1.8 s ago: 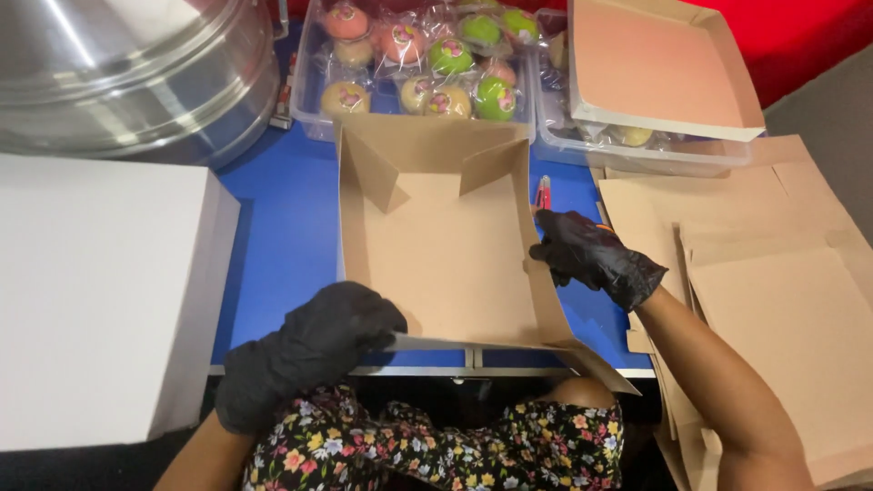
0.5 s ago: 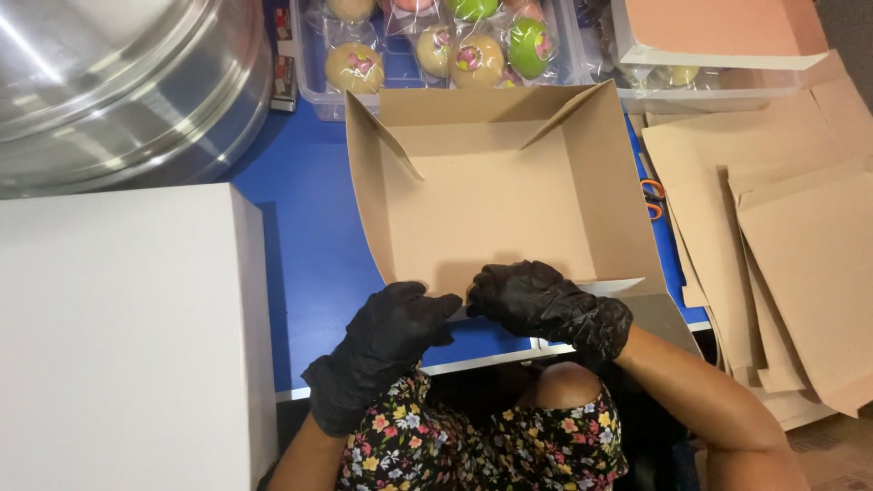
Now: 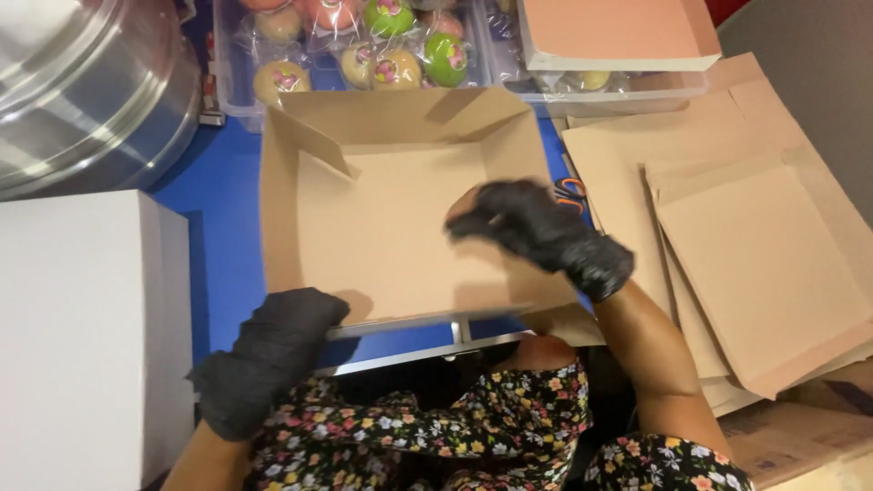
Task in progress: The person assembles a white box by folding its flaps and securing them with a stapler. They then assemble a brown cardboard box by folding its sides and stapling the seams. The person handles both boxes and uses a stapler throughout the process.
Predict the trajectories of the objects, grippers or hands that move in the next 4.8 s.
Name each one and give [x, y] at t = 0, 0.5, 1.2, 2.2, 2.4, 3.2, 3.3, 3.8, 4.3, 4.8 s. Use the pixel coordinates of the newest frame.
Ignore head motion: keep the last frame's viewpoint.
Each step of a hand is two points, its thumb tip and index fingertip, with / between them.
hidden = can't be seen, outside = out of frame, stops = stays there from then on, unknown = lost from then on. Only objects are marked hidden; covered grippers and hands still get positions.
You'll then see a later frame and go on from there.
brown cardboard box with white outside: [409, 218] [344, 217] [384, 209] [387, 194] [381, 194] [378, 196] [372, 198] [380, 193] [382, 194] [394, 193]
red and metal stapler: hidden [483, 156] [567, 114] [382, 269] [423, 205] [377, 258] [373, 266] [371, 281] stops
left hand: [336, 317]/[341, 299] [285, 331]/[298, 318] [340, 316]/[345, 296] [347, 310]/[351, 288] [349, 303]/[350, 290] [339, 305]/[340, 279] [339, 305]/[338, 280] [344, 311]/[337, 291] [361, 310]/[343, 282] [380, 309]/[359, 260]
right hand: [468, 239]/[450, 224] [470, 138]/[472, 154] [551, 153]/[540, 125] [372, 295]/[389, 273] [401, 184]/[393, 212] [366, 292]/[352, 251] [360, 303]/[345, 262] [358, 314]/[343, 282] [354, 303]/[351, 286] [352, 308]/[351, 286]

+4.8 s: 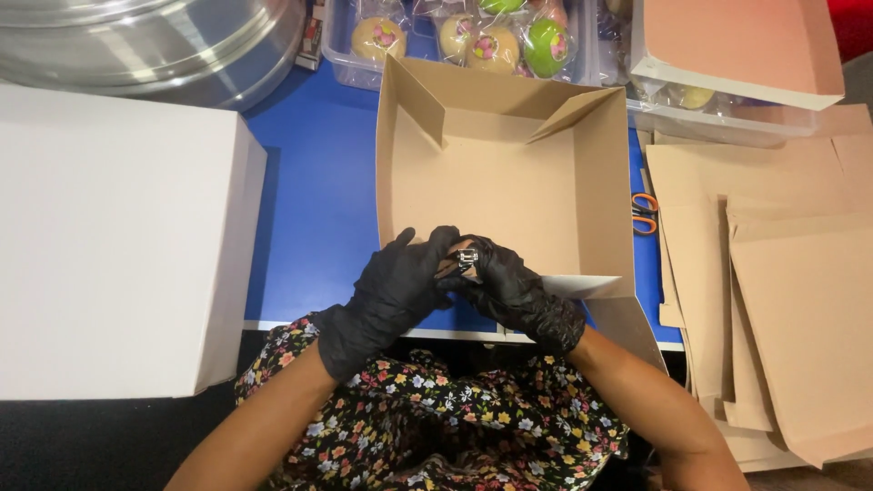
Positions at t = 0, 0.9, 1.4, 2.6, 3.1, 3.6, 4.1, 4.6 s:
brown cardboard box with white outside: [502, 184] [506, 181] [511, 184] [479, 191] [472, 203] [501, 217] [525, 225] [505, 219]
red and metal stapler: [460, 262] [458, 253] [508, 207] [462, 3] [449, 45] [461, 83] [429, 98] [422, 88]
left hand: [454, 290]/[449, 240] [444, 316]/[453, 227] [441, 304]/[462, 267] [417, 115]/[423, 103] [367, 54]/[347, 49] [361, 34]/[338, 44] [411, 93]/[419, 81] [400, 93]/[397, 80]
right hand: [437, 282]/[441, 261] [437, 274]/[439, 252] [485, 215]/[489, 196] [441, 25]/[450, 12] [438, 64]/[447, 54] [461, 92]/[466, 76] [427, 113]/[432, 76] [430, 95]/[433, 78]

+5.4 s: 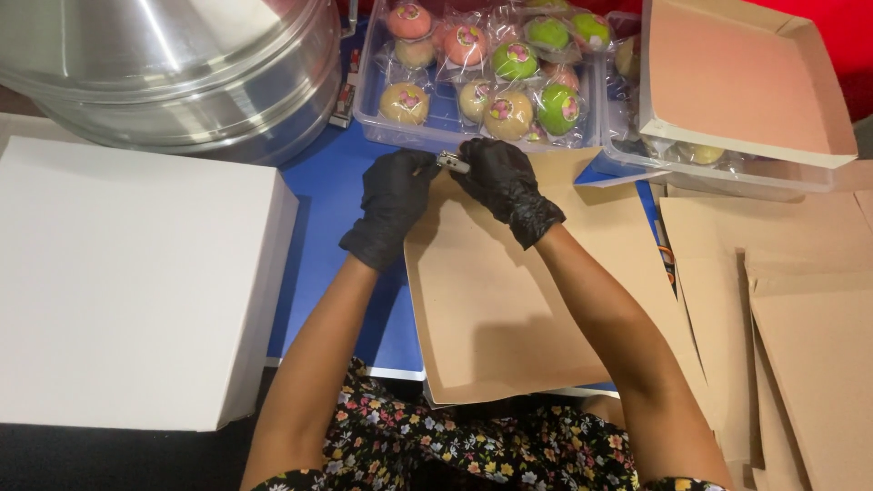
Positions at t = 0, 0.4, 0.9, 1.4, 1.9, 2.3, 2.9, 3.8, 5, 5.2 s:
red and metal stapler: [454, 162] [534, 140] [546, 155] [484, 159] [482, 169] [558, 153] [523, 154] [483, 155] [497, 148] [570, 134]
left hand: [435, 167]/[437, 157] [432, 160]/[441, 154] [422, 174]/[435, 171] [449, 172]/[448, 157] [457, 180]/[461, 171] [459, 170]/[461, 162] [457, 170]/[457, 127] [463, 184]/[467, 141] [460, 198]/[476, 129] [459, 188]/[480, 137]
right hand: [454, 174]/[462, 161] [546, 102]/[516, 118] [528, 130]/[523, 149] [488, 166]/[498, 141] [483, 181]/[490, 160] [571, 105]/[555, 138] [521, 157]/[518, 147] [467, 174]/[465, 166] [471, 171]/[480, 155] [537, 140]/[556, 124]

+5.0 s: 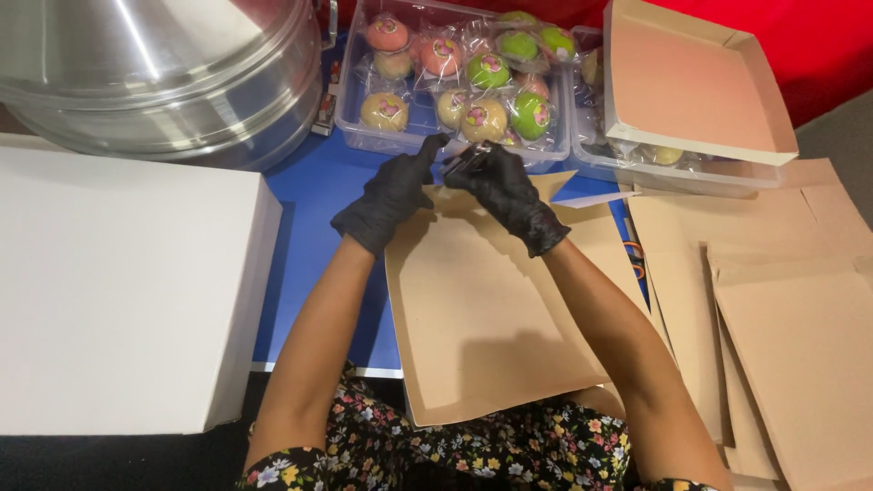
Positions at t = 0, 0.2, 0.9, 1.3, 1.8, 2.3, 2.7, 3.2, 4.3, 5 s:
brown cardboard box with white outside: [498, 300] [497, 298] [479, 305] [463, 300] [468, 294] [463, 303] stops
red and metal stapler: [467, 158] [534, 143] [587, 183] [522, 181] [545, 174] [516, 162] [487, 158] [547, 148] [511, 161] [498, 159]
left hand: [434, 207]/[446, 141] [432, 198]/[451, 148] [421, 190]/[436, 162] [443, 192]/[457, 168] [495, 188]/[497, 165] [473, 185]/[481, 172] [466, 179]/[476, 163] [467, 181]/[473, 163] [473, 185]/[481, 175] [479, 177]/[476, 160]
right hand: [442, 181]/[451, 165] [504, 149]/[521, 135] [561, 202]/[570, 198] [518, 202]/[534, 203] [534, 193]/[541, 185] [507, 177]/[522, 156] [487, 172]/[493, 154] [545, 149]/[555, 134] [490, 181]/[497, 147] [483, 183]/[487, 166]

